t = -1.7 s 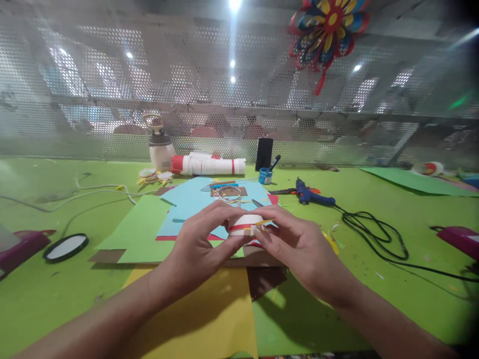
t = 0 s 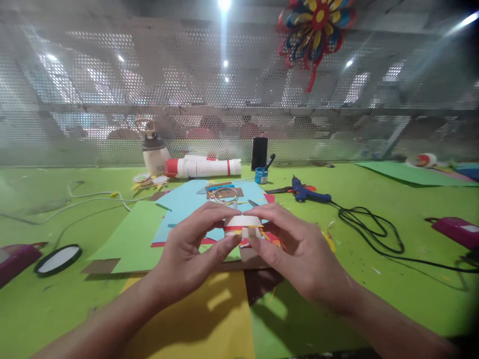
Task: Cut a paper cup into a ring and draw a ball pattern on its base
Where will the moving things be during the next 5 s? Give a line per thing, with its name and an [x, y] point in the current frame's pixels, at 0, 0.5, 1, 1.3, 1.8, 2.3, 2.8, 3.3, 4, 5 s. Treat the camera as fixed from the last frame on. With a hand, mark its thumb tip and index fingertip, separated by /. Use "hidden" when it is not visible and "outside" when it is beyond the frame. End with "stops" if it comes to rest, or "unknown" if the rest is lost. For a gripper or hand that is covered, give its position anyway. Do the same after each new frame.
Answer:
paper cup turtle with yellow limbs: [243, 227] [243, 227] [241, 228] [240, 233] [241, 237] [243, 239] [244, 240] [242, 238] [247, 246] [237, 247]
left hand: [235, 239]/[247, 218] [236, 239]/[245, 216] [234, 220]/[240, 224] [236, 220]/[240, 231] [243, 227]/[237, 238] [245, 232]/[240, 236] [247, 237]/[242, 233] [246, 234]/[240, 230] [248, 239]/[244, 237] [246, 239]/[243, 236]
right hand: [251, 238]/[240, 219] [252, 239]/[246, 223] [250, 236]/[242, 217] [248, 235]/[238, 224] [247, 226]/[250, 228] [253, 220]/[259, 229] [254, 222]/[260, 229] [262, 218]/[256, 210] [255, 226]/[250, 214] [247, 246]/[232, 225]

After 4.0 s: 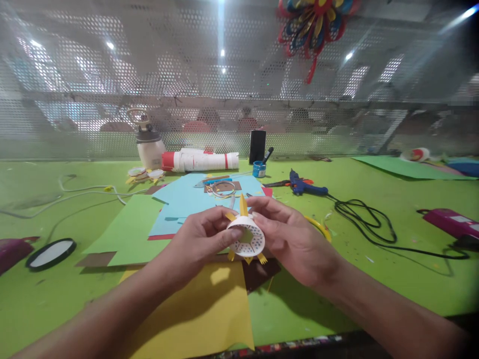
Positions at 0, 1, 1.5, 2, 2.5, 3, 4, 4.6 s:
paper cup turtle with yellow limbs: [245, 236] [236, 237] [237, 238] [234, 223] [231, 218] [231, 219] [226, 215] [243, 218]
left hand: [246, 230]/[243, 228] [245, 229]/[242, 227] [244, 233]/[239, 234] [236, 215]/[233, 219] [232, 210]/[236, 209] [231, 210]/[239, 211] [229, 207]/[235, 205] [245, 230]/[243, 203]
right hand: [254, 216]/[249, 204] [246, 236]/[231, 215] [241, 238]/[234, 224] [256, 215]/[250, 194] [247, 212]/[242, 199] [237, 233]/[238, 200] [251, 212]/[244, 188] [250, 209]/[247, 195]

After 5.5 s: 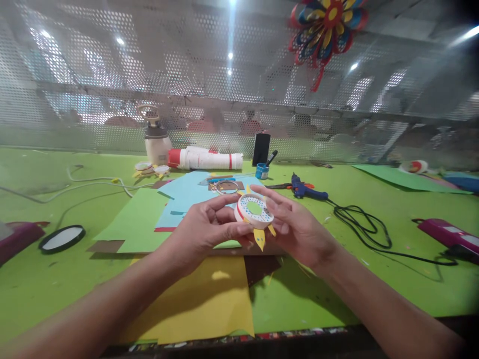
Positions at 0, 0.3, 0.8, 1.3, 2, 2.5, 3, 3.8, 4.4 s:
paper cup turtle with yellow limbs: [254, 211] [257, 199] [248, 201] [243, 204] [246, 207] [233, 192] [247, 204] stops
left hand: [254, 227]/[250, 201] [246, 224]/[249, 199] [243, 208]/[244, 209] [237, 199]/[239, 194] [238, 200]/[246, 201] [228, 191]/[231, 197] [242, 207]/[243, 208] [237, 202]/[239, 205] [237, 204]/[241, 203]
right hand: [266, 201]/[254, 187] [268, 196]/[266, 181] [251, 210]/[250, 199] [247, 216]/[242, 218] [254, 205]/[253, 209] [241, 220]/[242, 224] [241, 221]/[238, 219] [233, 231]/[234, 225] [241, 224]/[237, 228]

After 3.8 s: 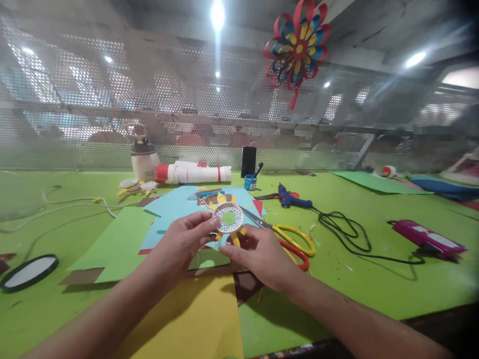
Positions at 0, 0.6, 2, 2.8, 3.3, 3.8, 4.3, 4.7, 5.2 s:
paper cup turtle with yellow limbs: [228, 218] [231, 220] [230, 219] [229, 218] [226, 216] [237, 230] [241, 233] [241, 235] [229, 223]
left hand: [224, 218]/[226, 220] [224, 221]/[228, 218] [224, 219]/[228, 219] [223, 217]/[227, 217] [220, 215]/[224, 215] [231, 226]/[236, 224] [233, 234]/[238, 228] [233, 233]/[238, 229] [223, 220]/[225, 218]
right hand: [220, 248]/[223, 241] [227, 241]/[225, 244] [228, 241]/[234, 255] [226, 242]/[234, 258] [232, 232]/[233, 246] [247, 211]/[245, 218] [247, 215]/[240, 220] [248, 216]/[245, 221] [250, 210]/[244, 219]

